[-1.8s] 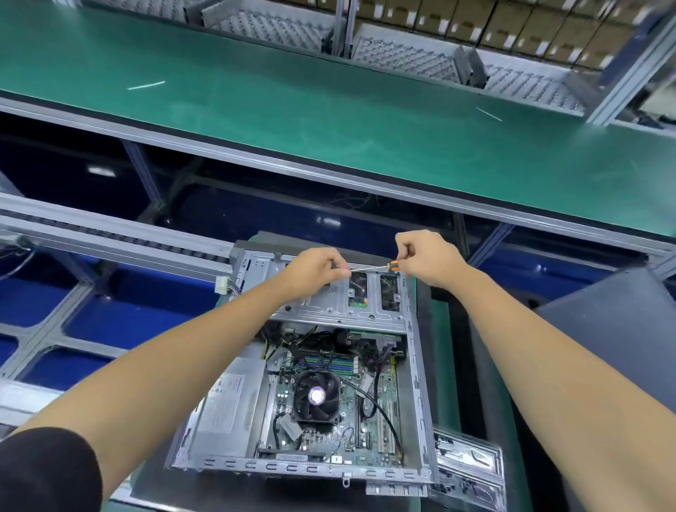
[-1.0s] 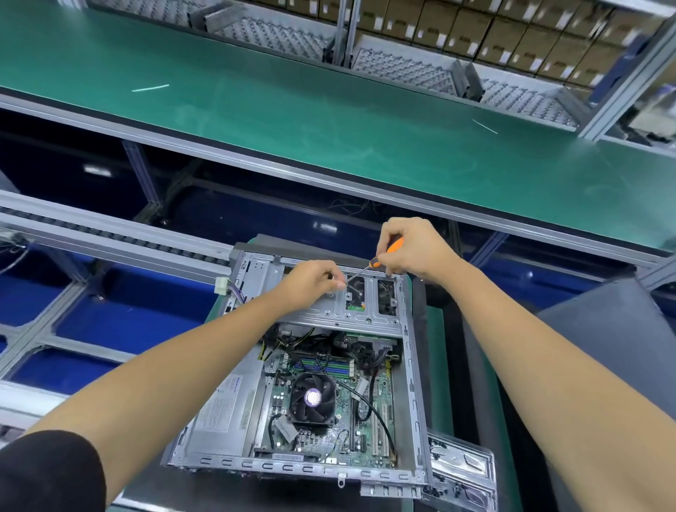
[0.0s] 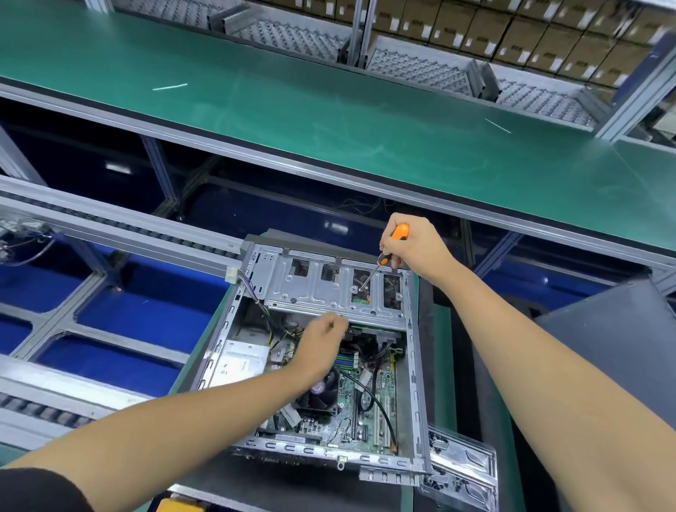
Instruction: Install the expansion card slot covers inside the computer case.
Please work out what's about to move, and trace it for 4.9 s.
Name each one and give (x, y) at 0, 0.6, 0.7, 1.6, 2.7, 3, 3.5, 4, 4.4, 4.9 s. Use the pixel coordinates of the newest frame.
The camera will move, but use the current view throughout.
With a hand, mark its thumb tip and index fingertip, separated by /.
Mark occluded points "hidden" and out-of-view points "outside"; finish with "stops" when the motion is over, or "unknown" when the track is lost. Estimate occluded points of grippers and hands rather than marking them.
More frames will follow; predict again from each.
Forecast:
orange and black screwdriver: (384, 260) (386, 266) (385, 267) (379, 269) (371, 274) (370, 274) (364, 275) stops
left hand: (345, 320)/(335, 336) (363, 327)/(337, 337) (362, 327)/(336, 337) (359, 327)/(334, 337) (359, 328)/(335, 338) (360, 327)/(335, 338) (357, 313)/(341, 342) (353, 306)/(363, 316) (354, 306)/(345, 332) (353, 307)/(334, 334)
right hand: (386, 245)/(385, 247) (388, 253)/(387, 253) (387, 254)/(386, 254) (380, 256)/(379, 258) (371, 261)/(370, 261) (369, 260)/(369, 261) (363, 265)/(364, 266) (363, 252)/(359, 250) (374, 257)/(368, 258) (365, 264)/(366, 263)

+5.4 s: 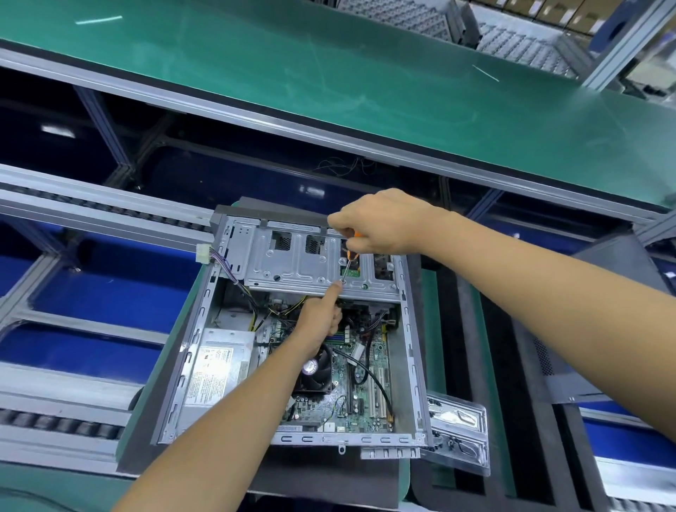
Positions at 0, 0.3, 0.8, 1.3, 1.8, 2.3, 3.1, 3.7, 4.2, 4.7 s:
left hand: (343, 284)/(338, 300) (343, 285)/(340, 298) (342, 284)/(347, 295) (343, 285)/(347, 291) (343, 285)/(347, 287) (339, 285)/(344, 284) (340, 280)/(343, 298) (340, 280)/(347, 292) (341, 280)/(347, 294) (340, 280)/(343, 285)
right hand: (354, 237)/(357, 233) (361, 238)/(348, 235) (368, 241)/(352, 245) (358, 242)/(349, 233) (356, 240)/(349, 235) (354, 242)/(349, 234) (361, 237)/(347, 234) (350, 233)/(354, 230) (352, 237)/(349, 229) (362, 240)/(339, 230)

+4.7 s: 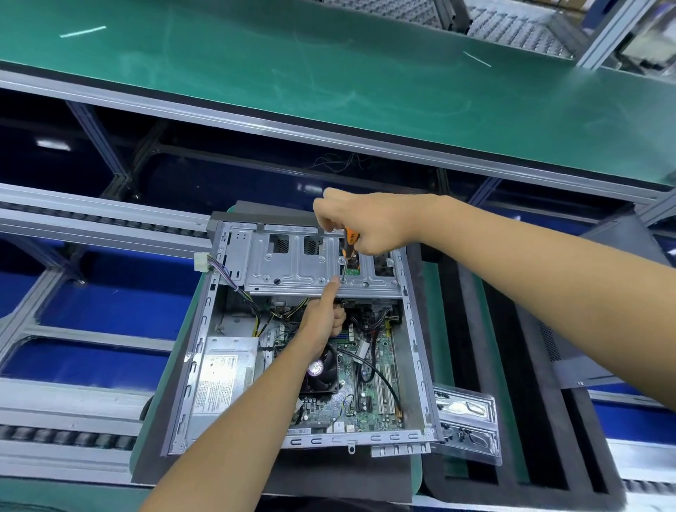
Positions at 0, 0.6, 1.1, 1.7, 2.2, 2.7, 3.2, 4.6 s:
left hand: (340, 280)/(344, 284) (341, 280)/(340, 295) (340, 279)/(334, 294) (342, 280)/(348, 292) (338, 281)/(337, 278) (341, 279)/(341, 291) (341, 278)/(350, 294) (322, 311)/(320, 317)
right hand: (359, 239)/(336, 231) (348, 235)/(339, 232) (346, 236)/(352, 232) (362, 245)/(342, 239) (371, 246)/(350, 241) (362, 234)/(344, 237) (355, 232)/(348, 231) (354, 224)/(369, 224)

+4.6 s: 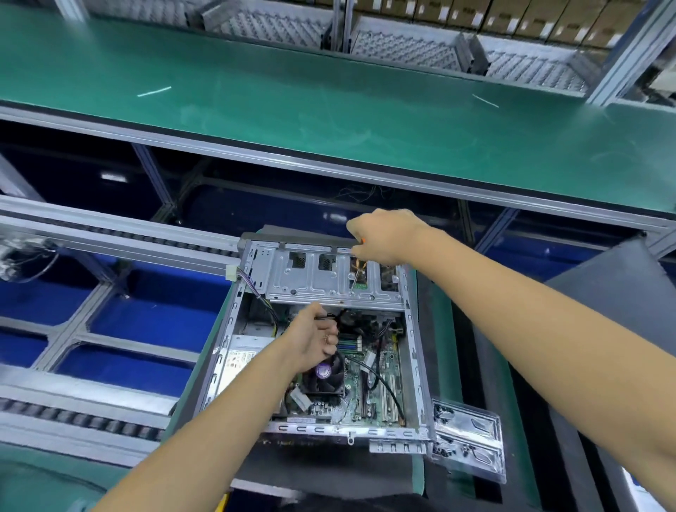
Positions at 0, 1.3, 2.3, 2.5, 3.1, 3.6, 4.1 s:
orange and black screwdriver: (359, 261) (357, 249) (357, 249) (358, 247) (359, 248) (359, 253) (358, 258)
left hand: (330, 319)/(328, 324) (324, 285)/(333, 284) (324, 282)/(332, 287) (325, 283)/(333, 285) (323, 283)/(334, 280) (327, 290)/(337, 286) (331, 286)/(340, 286)
right hand: (357, 242)/(369, 242) (364, 236)/(377, 234) (366, 235)/(376, 232) (368, 231)/(378, 229) (367, 230)/(379, 231) (372, 237)/(377, 233) (373, 243)/(376, 237)

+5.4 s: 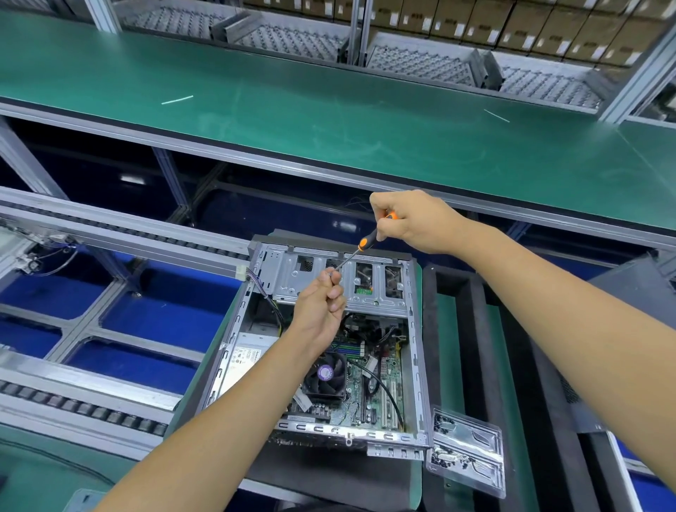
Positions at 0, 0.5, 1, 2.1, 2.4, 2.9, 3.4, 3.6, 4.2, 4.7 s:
left hand: (327, 274)/(337, 274) (327, 275)/(339, 275) (316, 289)/(339, 292) (348, 292)/(346, 299) (351, 298)/(348, 319) (363, 286)/(358, 274) (363, 279)/(359, 276) (363, 283)/(357, 280) stops
right hand: (380, 227)/(387, 228) (377, 235)/(382, 227) (385, 231)/(389, 225) (386, 236)/(391, 231) (385, 236)/(390, 231) (379, 233)/(385, 228) (375, 230)/(382, 226) (370, 232)/(375, 230) (365, 235)/(371, 233) (368, 236)/(368, 232)

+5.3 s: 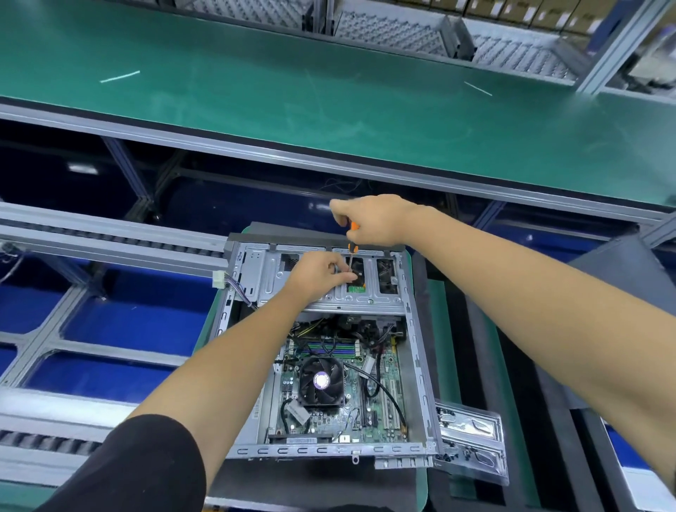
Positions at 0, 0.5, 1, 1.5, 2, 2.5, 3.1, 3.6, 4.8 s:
orange and black screwdriver: (354, 245) (348, 247) (351, 249) (353, 247) (351, 246) (355, 246) (348, 246) (352, 249) (399, 240)
left hand: (354, 275)/(344, 276) (353, 273)/(348, 275) (351, 274)/(348, 274) (351, 272)/(349, 274) (351, 273)/(349, 276) (352, 273)/(345, 276) (348, 274)/(345, 276) (350, 273)/(348, 275) (347, 261)/(349, 269)
right hand: (357, 231)/(349, 226) (355, 235)/(339, 231) (362, 237)/(348, 236) (366, 234)/(347, 236) (360, 242)/(354, 231) (365, 232)/(351, 224) (354, 229)/(337, 225) (355, 234)/(356, 227) (413, 233)/(422, 222)

